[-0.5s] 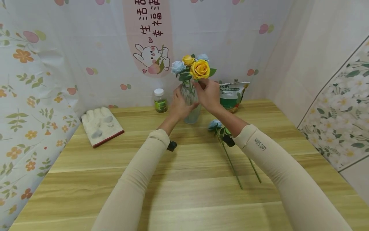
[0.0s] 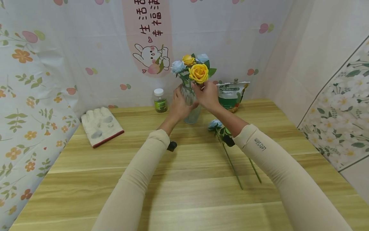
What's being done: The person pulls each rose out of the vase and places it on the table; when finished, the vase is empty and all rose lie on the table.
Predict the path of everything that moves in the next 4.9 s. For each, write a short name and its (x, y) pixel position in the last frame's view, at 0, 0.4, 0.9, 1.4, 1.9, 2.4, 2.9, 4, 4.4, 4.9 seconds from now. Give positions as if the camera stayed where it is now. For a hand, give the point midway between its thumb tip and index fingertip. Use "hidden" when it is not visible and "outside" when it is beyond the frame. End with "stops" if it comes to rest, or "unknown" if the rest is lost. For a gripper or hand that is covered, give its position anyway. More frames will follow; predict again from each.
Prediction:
yellow rose: (199, 74) (203, 72) (202, 73) (200, 72) (202, 72) (204, 71) (217, 68) (255, 99) (252, 87) (223, 99)
right hand: (196, 86) (198, 82) (198, 82) (196, 83) (196, 83) (197, 83) (204, 75) (224, 100) (229, 107) (217, 125)

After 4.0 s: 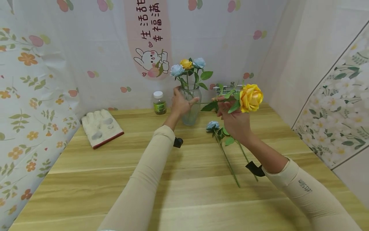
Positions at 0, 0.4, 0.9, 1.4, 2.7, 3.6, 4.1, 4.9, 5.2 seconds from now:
yellow rose: (250, 99) (247, 88) (220, 100) (208, 110) (199, 125) stops
right hand: (221, 101) (226, 107) (215, 125) (211, 134) (206, 148) (207, 146) (207, 139) (203, 111) (202, 94)

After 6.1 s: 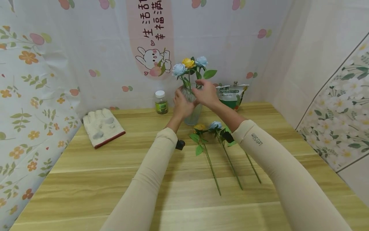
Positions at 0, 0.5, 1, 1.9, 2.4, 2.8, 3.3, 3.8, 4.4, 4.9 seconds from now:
right hand: (196, 84) (194, 83) (194, 81) (194, 82) (194, 81) (194, 82) (196, 82) (196, 78) stops

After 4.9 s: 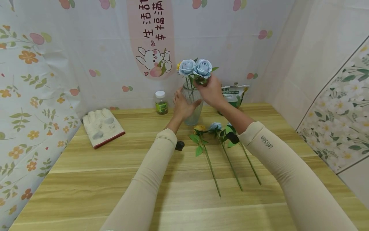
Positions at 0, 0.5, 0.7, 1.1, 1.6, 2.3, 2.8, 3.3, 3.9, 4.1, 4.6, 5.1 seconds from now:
light blue rose: (204, 68) (210, 68) (210, 70) (210, 70) (214, 68) (206, 69) (215, 68) (210, 69) (209, 64) (210, 61) (227, 57) (250, 46)
right hand: (198, 78) (201, 76) (201, 77) (202, 78) (204, 79) (198, 85) (202, 80) (200, 83) (199, 81) (200, 78) (210, 73) (225, 74)

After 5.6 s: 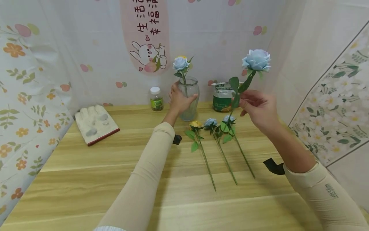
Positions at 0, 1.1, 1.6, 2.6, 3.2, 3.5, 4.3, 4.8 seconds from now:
light blue rose: (257, 62) (256, 105) (248, 114) (246, 119) stops
right hand: (240, 98) (262, 126) (259, 132) (257, 127) (245, 121) (234, 119) (207, 99) (192, 81)

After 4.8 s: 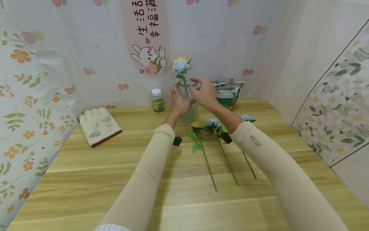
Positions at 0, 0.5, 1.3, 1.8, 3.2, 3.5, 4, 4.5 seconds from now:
light blue rose: (180, 66) (177, 66) (178, 70) (177, 68) (181, 69) (188, 58) (193, 61) (193, 62)
right hand: (191, 82) (183, 84) (187, 83) (185, 85) (188, 85) (188, 79) (194, 79) (193, 78)

